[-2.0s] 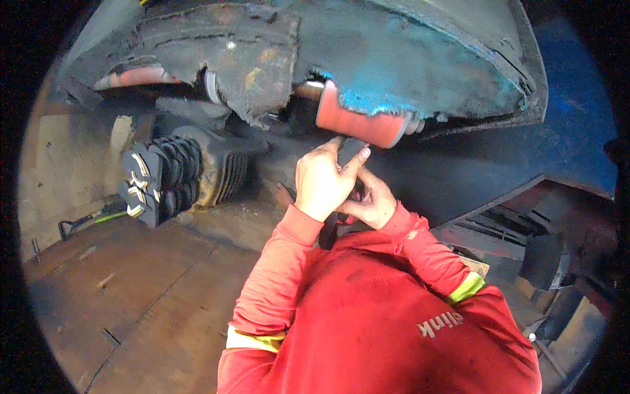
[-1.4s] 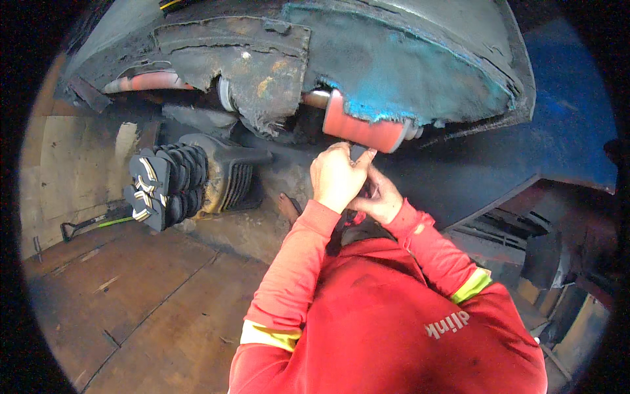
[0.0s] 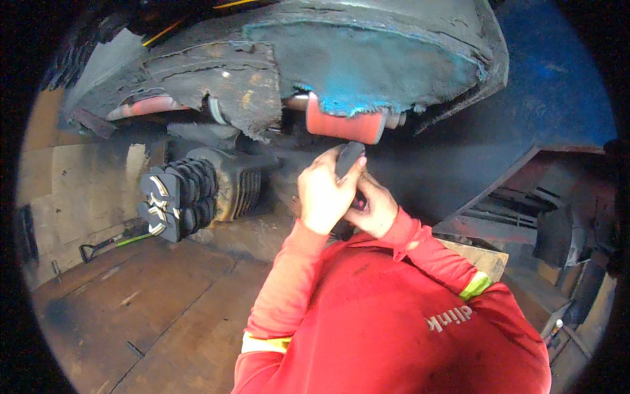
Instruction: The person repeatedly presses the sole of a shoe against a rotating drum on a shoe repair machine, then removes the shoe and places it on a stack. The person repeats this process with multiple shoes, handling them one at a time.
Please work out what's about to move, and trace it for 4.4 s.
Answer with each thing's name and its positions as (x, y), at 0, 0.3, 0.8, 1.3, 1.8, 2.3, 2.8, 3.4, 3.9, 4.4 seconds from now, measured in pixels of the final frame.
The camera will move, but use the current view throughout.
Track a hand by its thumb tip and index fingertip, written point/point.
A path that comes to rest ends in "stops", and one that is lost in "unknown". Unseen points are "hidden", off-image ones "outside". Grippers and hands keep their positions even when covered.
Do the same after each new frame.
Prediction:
black sandal with red strap: (349, 161) (341, 170) (324, 159) (331, 159) (332, 164) (342, 154) (313, 190) (327, 245) (335, 288) (46, 185)
left hand: (362, 160)/(342, 150) (355, 178)/(338, 155) (341, 161)/(319, 157) (350, 163)/(325, 160) (349, 168)/(329, 156) (357, 151)/(338, 149) (304, 205)/(288, 178) (263, 233)/(264, 203) (291, 279)/(274, 207) (42, 257)/(43, 203)
right hand: (343, 210)/(343, 162) (343, 205)/(339, 171) (322, 212)/(321, 164) (330, 211)/(326, 168) (332, 210)/(330, 170) (335, 199)/(340, 160) (325, 233)/(308, 218) (389, 251)/(392, 214) (388, 294)/(392, 227) unknown

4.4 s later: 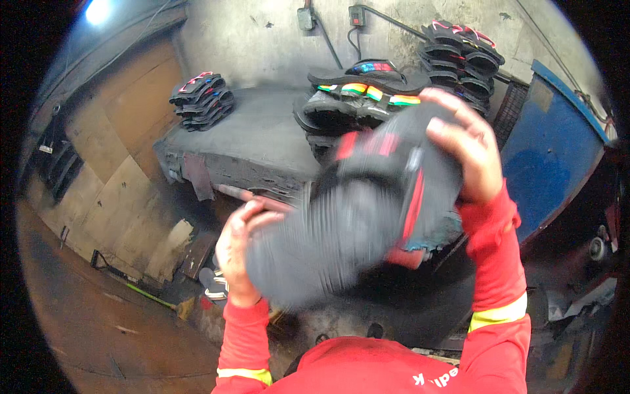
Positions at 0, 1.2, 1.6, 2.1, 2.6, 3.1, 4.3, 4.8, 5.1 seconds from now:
black sandal with red strap: (354, 207) (388, 95) (388, 95) (388, 95) (388, 95) (388, 95) hidden hidden hidden
black sandal with red strap: hidden outside outside (465, 386) (428, 327) (399, 283) (400, 274) (399, 275) (386, 279)
left hand: (234, 220)/(253, 198) (260, 279)/(268, 283) (328, 301)/(328, 304) (370, 333)/(371, 330) (402, 326)/(408, 322) (392, 291)/(382, 282) (396, 282)/(388, 275) (394, 287)/(384, 275) (369, 301)/(361, 286)
right hand: (435, 131)/(424, 97) (442, 244)/(438, 230) (450, 369)/(450, 370) outside/(481, 382) (393, 350)/(410, 318) (372, 308)/(382, 287) (380, 299)/(386, 283) (374, 301)/(384, 283) (391, 296)/(406, 279)

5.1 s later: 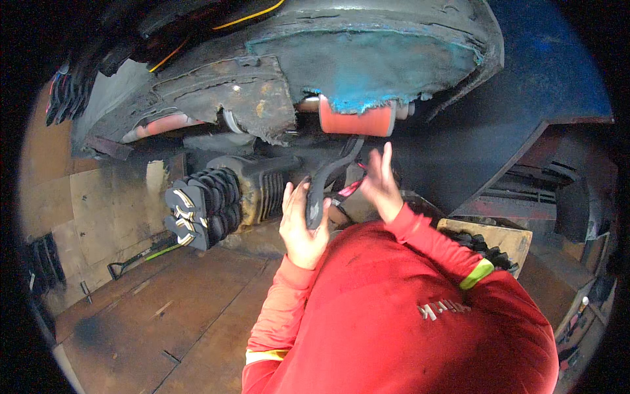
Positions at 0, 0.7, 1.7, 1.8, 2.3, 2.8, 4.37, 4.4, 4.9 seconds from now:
black sandal with red strap: (330, 180) (363, 155) (342, 159) (338, 167) (343, 188) (349, 191) (359, 153) (357, 154) (352, 163)
left hand: (326, 201)/(305, 184) (356, 170)/(339, 143) (329, 199)/(308, 158) (329, 206)/(308, 161) (330, 247)/(306, 200) (333, 242)/(308, 205) (371, 145)/(352, 148) (371, 145)/(352, 147) (372, 157)/(354, 151)
right hand: (365, 177)/(386, 139) (375, 144)/(362, 137) (356, 145)/(339, 139) (353, 151)/(341, 141) (364, 164)/(366, 131) (354, 213)/(378, 143) (360, 193)/(351, 156) (361, 193)/(352, 157) (360, 209)/(355, 165)

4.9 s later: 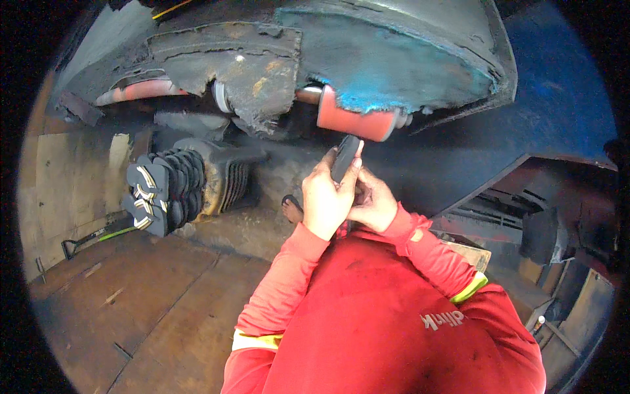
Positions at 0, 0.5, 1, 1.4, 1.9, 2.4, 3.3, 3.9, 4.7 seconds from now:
black sandal with red strap: (345, 163) (346, 181) (336, 162) (338, 162) (347, 161) (310, 214) (338, 160) (341, 162) (337, 158)
left hand: (357, 160)/(337, 151) (362, 145)/(342, 144) (352, 166)/(338, 150) (350, 155)/(335, 152) (362, 160)/(351, 150) (331, 180)/(319, 157) (351, 163)/(338, 153) (357, 155)/(344, 146) (353, 157)/(335, 156)
right hand: (336, 211)/(337, 165) (347, 190)/(339, 154) (336, 195)/(339, 161) (330, 209)/(332, 170) (347, 199)/(347, 165) (320, 209)/(316, 167) (336, 194)/(341, 163) (348, 197)/(344, 170) (330, 199)/(333, 166)

